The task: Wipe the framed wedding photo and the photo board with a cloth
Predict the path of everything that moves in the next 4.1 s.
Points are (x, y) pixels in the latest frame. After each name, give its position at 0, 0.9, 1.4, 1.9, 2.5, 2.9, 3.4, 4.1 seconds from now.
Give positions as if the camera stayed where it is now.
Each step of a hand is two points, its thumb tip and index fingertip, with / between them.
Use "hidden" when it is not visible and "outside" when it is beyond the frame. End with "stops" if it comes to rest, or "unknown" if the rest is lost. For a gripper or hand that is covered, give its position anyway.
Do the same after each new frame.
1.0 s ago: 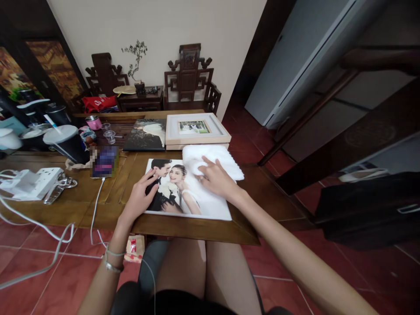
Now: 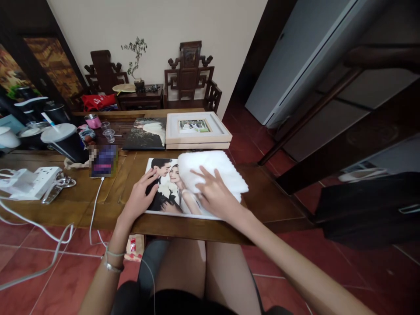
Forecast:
white cleaning cloth: (211, 175) (213, 160) (225, 221) (213, 161) (216, 215) (208, 161) (211, 216) (204, 169)
right hand: (202, 197)/(195, 199) (206, 169)/(207, 175) (236, 261)/(219, 264) (208, 174)/(210, 179) (221, 253)/(210, 260) (200, 175)/(196, 178) (209, 255)/(198, 257) (193, 187)/(187, 187)

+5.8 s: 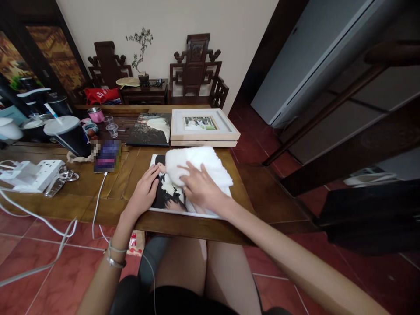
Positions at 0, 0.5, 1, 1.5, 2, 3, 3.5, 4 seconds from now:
white cleaning cloth: (199, 171) (198, 180) (202, 172) (184, 193) (197, 161) (219, 162) (220, 193) (217, 160)
left hand: (159, 179)/(164, 167) (159, 179)/(164, 168) (159, 179)/(165, 168) (153, 173)/(156, 162) (162, 181)/(166, 170) stops
right hand: (189, 186)/(180, 187) (188, 207)/(178, 206) (195, 192)/(186, 194) (184, 228)/(174, 227) (184, 171)/(178, 176) (208, 175)/(203, 178) (223, 221)/(214, 231) (208, 168)/(204, 172)

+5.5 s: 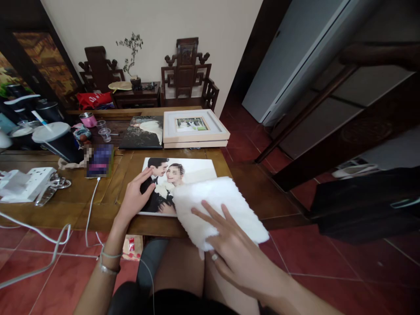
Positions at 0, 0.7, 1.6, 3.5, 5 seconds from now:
white cleaning cloth: (219, 213) (212, 167) (211, 162) hidden (194, 167)
right hand: (219, 250)/(207, 254) (204, 183)/(199, 186) (199, 176)/(194, 174) unknown

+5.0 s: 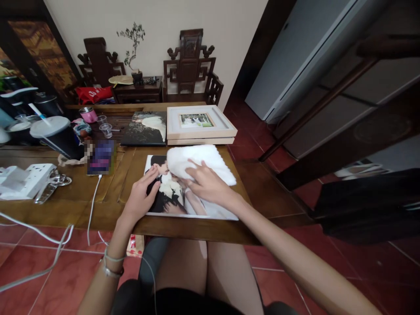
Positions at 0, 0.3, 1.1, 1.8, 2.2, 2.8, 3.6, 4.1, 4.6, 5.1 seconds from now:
white cleaning cloth: (200, 165) (168, 156) (221, 214) (219, 162) (229, 218) (219, 158) (214, 172) (215, 191) (203, 172) (203, 187)
right hand: (187, 177)/(180, 183) (155, 167)/(153, 170) (217, 249)/(207, 255) (210, 178)/(208, 182) (235, 266)/(227, 273) (208, 170)/(205, 174) (205, 190)/(198, 194) (200, 221)/(192, 219) (195, 193)/(187, 195) (191, 218)/(183, 218)

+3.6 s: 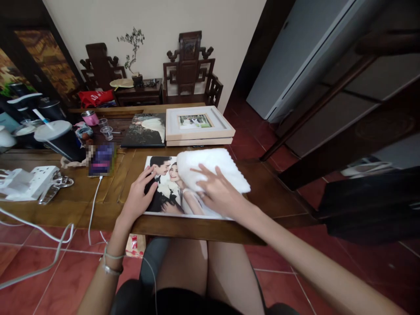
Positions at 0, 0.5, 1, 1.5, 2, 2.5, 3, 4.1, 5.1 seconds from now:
white cleaning cloth: (212, 172) (212, 191) (201, 172) (201, 188) (196, 181) (194, 174) (201, 194) (203, 181) (214, 192)
right hand: (203, 190)/(196, 194) (198, 220)/(190, 219) (193, 193)/(186, 195) (189, 218)/(181, 218) (187, 204)/(178, 203) (182, 198)/(174, 196) (201, 223)/(194, 228) (204, 200)/(197, 209) unknown

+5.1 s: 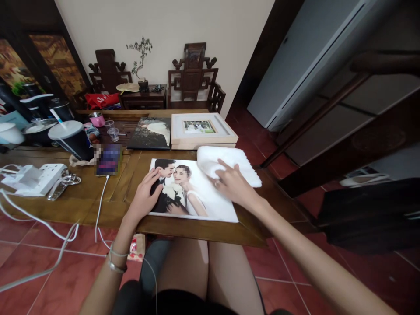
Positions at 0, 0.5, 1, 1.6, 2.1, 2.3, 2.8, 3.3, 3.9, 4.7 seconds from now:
white cleaning cloth: (218, 193) (223, 198) (217, 159) (227, 205) (218, 162) (225, 179) (225, 209) (214, 163) (214, 195) (213, 213)

